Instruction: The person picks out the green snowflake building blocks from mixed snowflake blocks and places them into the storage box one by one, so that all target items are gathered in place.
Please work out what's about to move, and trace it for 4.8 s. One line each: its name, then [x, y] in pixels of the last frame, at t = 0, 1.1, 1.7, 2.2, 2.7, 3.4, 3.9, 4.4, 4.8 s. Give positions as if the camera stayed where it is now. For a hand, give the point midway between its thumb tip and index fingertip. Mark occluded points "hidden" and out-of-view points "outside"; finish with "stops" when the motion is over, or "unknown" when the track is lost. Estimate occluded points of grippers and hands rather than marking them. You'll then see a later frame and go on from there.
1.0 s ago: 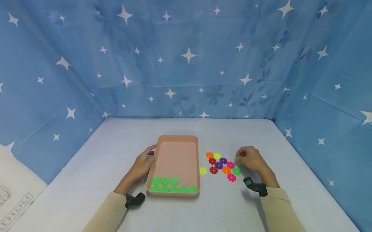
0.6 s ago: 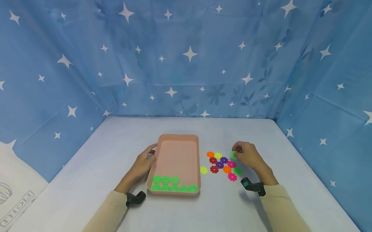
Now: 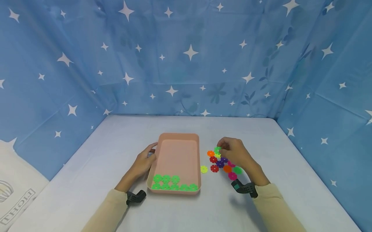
green snowflake block: [217, 151] [192, 163] [186, 170] [186, 176] [185, 180] stops
right hand: [221, 150] [195, 161] [189, 168] [188, 175] [188, 178] [186, 176] [206, 151] [226, 155] [237, 160]

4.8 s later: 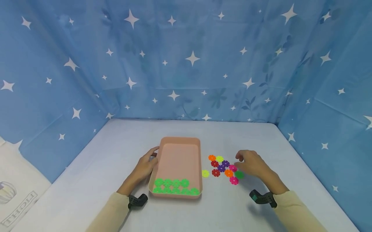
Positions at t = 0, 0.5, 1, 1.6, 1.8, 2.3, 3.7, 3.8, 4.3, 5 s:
green snowflake block: [239, 175] [239, 175] [240, 175] [239, 174] [240, 174] [241, 174] [208, 165] [206, 165] [199, 169] [196, 179]
right hand: [238, 164] [241, 171] [240, 173] [240, 176] [240, 176] [243, 174] [212, 163] [210, 163] [203, 167] [199, 177]

